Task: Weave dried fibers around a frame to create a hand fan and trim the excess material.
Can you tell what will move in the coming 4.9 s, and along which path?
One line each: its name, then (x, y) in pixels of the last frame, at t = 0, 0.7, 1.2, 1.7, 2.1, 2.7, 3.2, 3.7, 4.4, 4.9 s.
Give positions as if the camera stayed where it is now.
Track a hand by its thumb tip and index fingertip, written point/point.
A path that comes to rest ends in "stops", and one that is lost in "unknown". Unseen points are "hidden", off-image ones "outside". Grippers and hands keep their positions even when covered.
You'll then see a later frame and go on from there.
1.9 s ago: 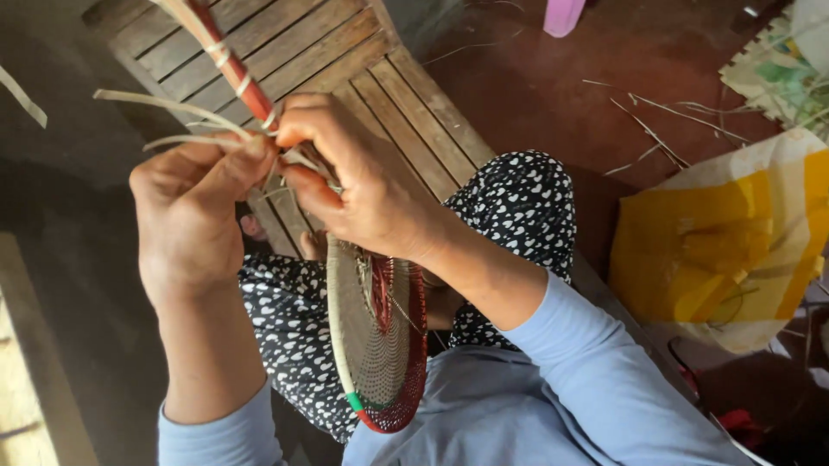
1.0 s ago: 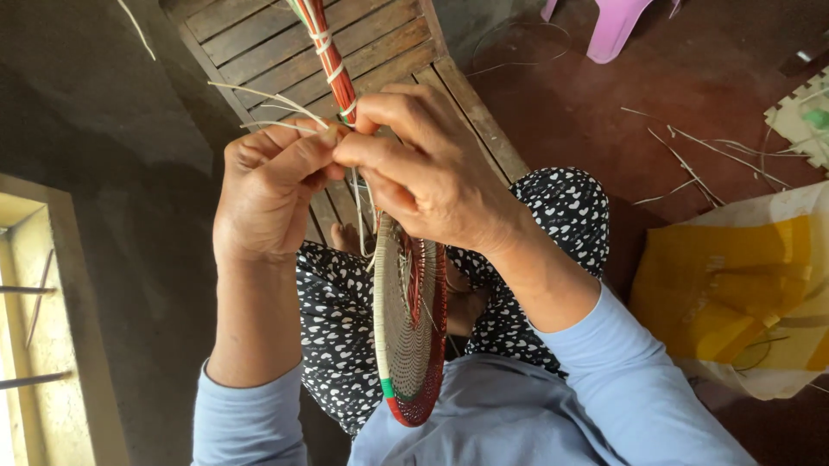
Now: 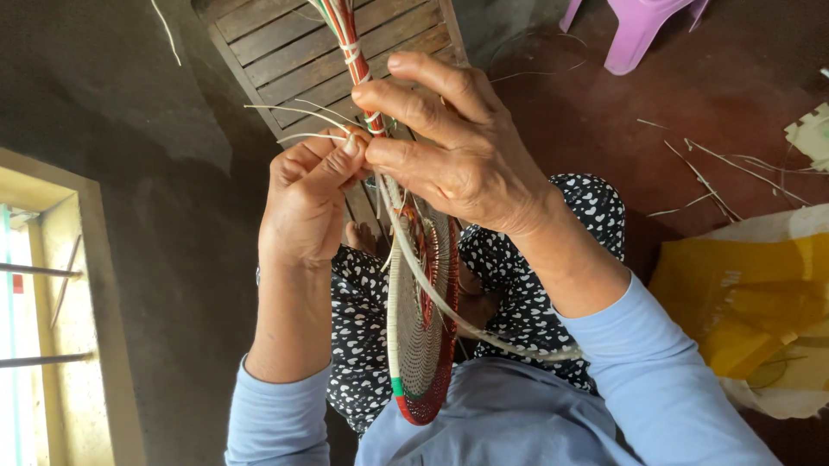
woven red and cream hand fan: (414, 246) (427, 247) (434, 248) (439, 247) (431, 252) (431, 253) (427, 279) (427, 251) (427, 250) (490, 245)
left hand: (358, 142)/(369, 155) (379, 146)/(388, 158) (391, 181)/(400, 169) (389, 165)/(406, 167) (373, 145)/(376, 142) (372, 137)/(374, 138) (365, 147)/(365, 145) (384, 169)/(382, 165) (397, 179)/(409, 190) (403, 188)/(395, 177)
right hand: (365, 147)/(360, 142) (399, 153)/(396, 142) (393, 94)/(391, 124) (371, 115)/(378, 105) (406, 150)/(391, 148) (392, 156)/(393, 155) (407, 226)/(371, 214) (394, 104)/(403, 135) (419, 165)/(459, 82) (412, 132)/(425, 100)

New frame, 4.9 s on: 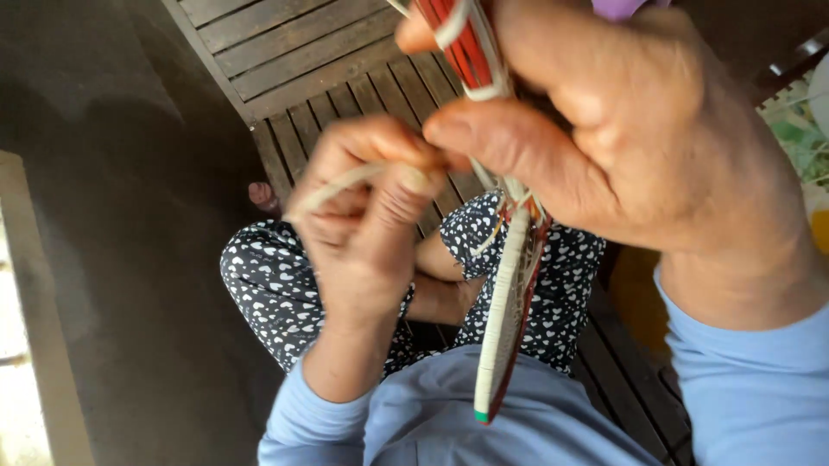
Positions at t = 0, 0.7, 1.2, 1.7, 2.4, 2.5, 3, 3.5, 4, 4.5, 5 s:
woven red and cream hand fan: (519, 233) (539, 264) (538, 269) (536, 259) (538, 262) stops
left hand: (424, 169)/(411, 155) (441, 202)/(441, 198) (431, 208)/(432, 204) (435, 220)/(436, 220) (434, 221)/(432, 221) (426, 213)/(423, 212) (430, 215)/(430, 208) (440, 235)/(452, 231) (424, 215)/(427, 211) (429, 221)/(434, 221) (434, 222)/(435, 219)
right hand: (440, 103)/(451, 67) (449, 191)/(438, 171) (448, 210)/(421, 208) (418, 199)/(437, 202) (414, 191)/(431, 203) (429, 210)/(433, 212) (437, 221)/(435, 219) (395, 190)/(422, 192) (437, 218)/(435, 218) (423, 200)/(434, 205) (405, 197)/(423, 200)

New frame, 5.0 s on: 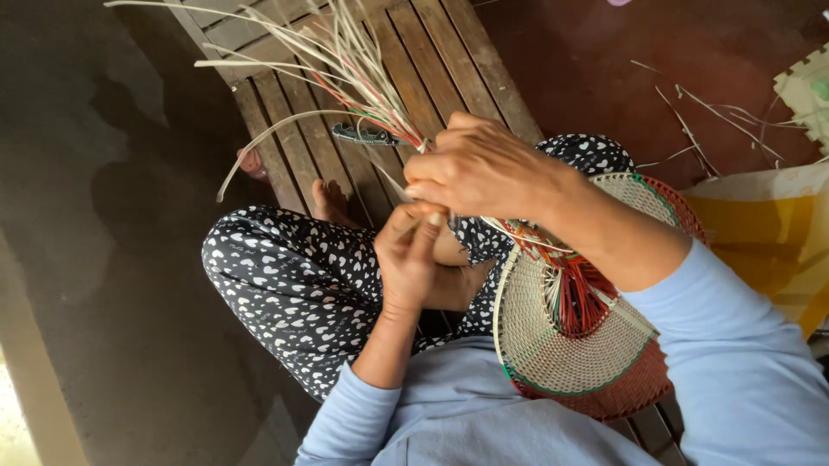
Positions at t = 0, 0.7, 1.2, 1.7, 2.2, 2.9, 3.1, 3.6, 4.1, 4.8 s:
left hand: (442, 215)/(443, 213) (436, 213)/(435, 208) (443, 226)/(451, 230) (421, 209)/(422, 201) (442, 234)/(444, 230) (423, 215)/(425, 203) (437, 219)/(436, 209) (448, 227)/(457, 229) (424, 215)/(424, 202) (445, 234)/(451, 231)
right hand: (409, 188)/(430, 192) (431, 197)/(445, 202) (396, 185)/(423, 182) (440, 222)/(431, 217) (410, 189)/(430, 195) (439, 225)/(430, 221) (434, 219)/(435, 218) (403, 192)/(426, 193) (450, 221)/(428, 220) (416, 187)/(421, 198)

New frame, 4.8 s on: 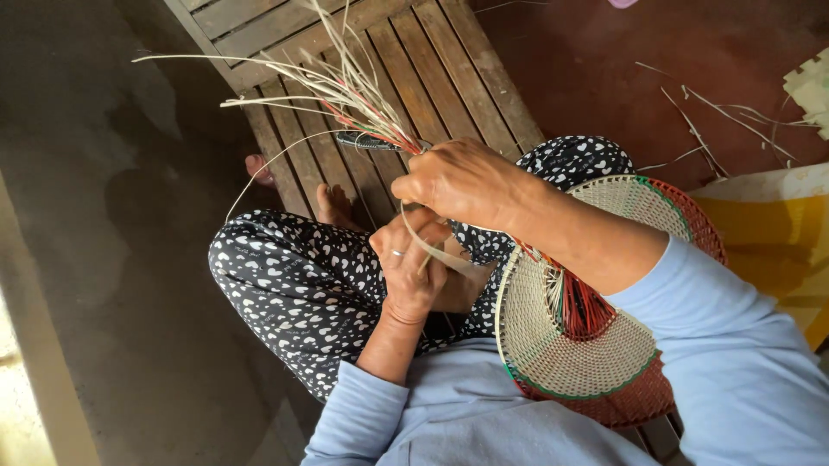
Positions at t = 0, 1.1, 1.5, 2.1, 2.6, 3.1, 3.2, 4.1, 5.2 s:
left hand: (444, 234)/(450, 232) (429, 207)/(425, 199) (414, 200)/(424, 196) (410, 202)/(418, 198) (438, 226)/(443, 218) (409, 205)/(416, 203) stops
right hand: (415, 189)/(420, 199) (446, 202)/(429, 199) (433, 215)/(422, 208) (433, 215)/(429, 220) (415, 185)/(425, 190) (435, 211)/(433, 217) (434, 212)/(428, 217) (435, 208)/(425, 208) (440, 221)/(427, 219)

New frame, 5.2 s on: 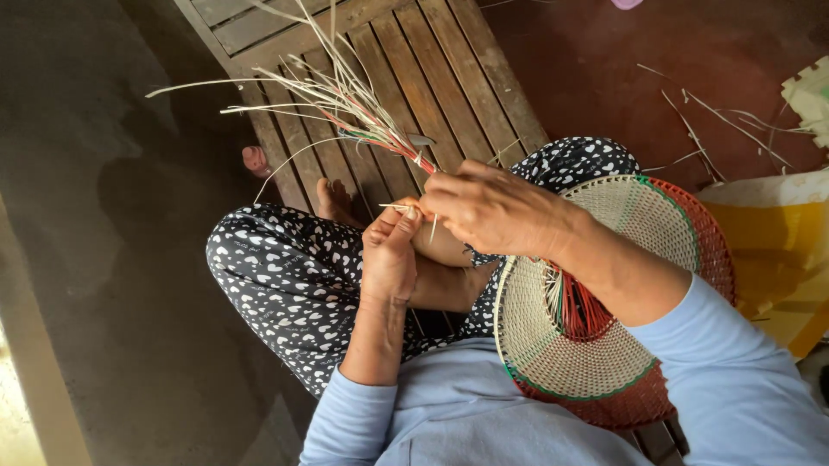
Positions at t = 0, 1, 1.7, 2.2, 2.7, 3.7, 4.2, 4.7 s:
left hand: (417, 206)/(423, 205) (423, 207)/(428, 206) (431, 218)/(438, 218) (420, 205)/(418, 218) (430, 215)/(435, 213) (424, 219)/(430, 219) (411, 204)/(413, 195) (430, 219)/(437, 218)
right hand: (445, 220)/(432, 218) (436, 218)/(424, 215) (409, 185)/(423, 187) (420, 212)/(414, 211) (415, 182)/(420, 188) (410, 175)/(416, 182) (422, 217)/(416, 218) (406, 180)/(412, 188)

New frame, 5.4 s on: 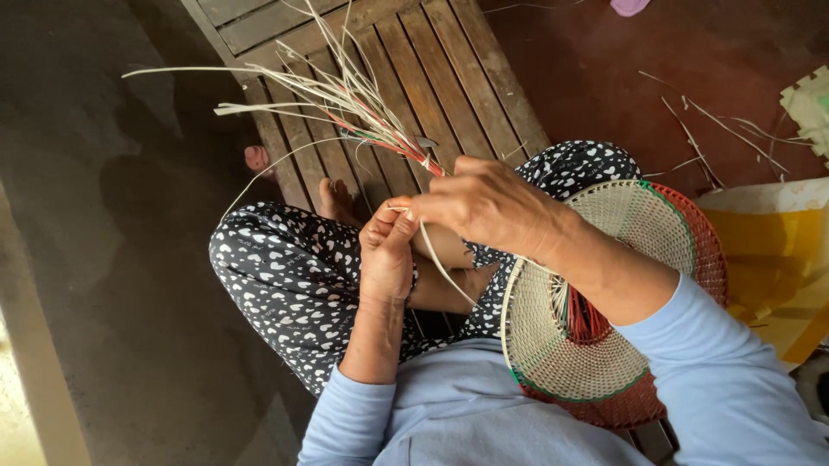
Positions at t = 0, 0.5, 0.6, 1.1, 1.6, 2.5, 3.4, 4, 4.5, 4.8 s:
woven red and cream hand fan: (574, 291) (574, 288) (573, 287) (569, 288) (557, 273) (530, 142) (296, 126) (263, 113) (274, 106) (339, 111)
knife with dark handle: (390, 138) (390, 138) (390, 138) (390, 138) (390, 138) hidden (409, 153) (434, 139) (448, 104) (501, 122)
left hand: (413, 209)/(415, 201) (437, 230)/(442, 229) (431, 225)/(437, 226) (422, 207)/(414, 189) (409, 196)/(418, 194) (277, 168)/(281, 153) (158, 113)/(158, 112) (193, 122)/(197, 118) (275, 112)/(272, 115) (349, 111)/(339, 114)
right hand: (420, 214)/(413, 216) (409, 181)/(409, 188) (414, 180)/(415, 184) (432, 200)/(430, 206) (449, 179)/(429, 176) (360, 140)/(363, 117) (408, 162)/(406, 138) (417, 146)/(415, 140) (447, 120)/(473, 92) (494, 138)/(478, 162)

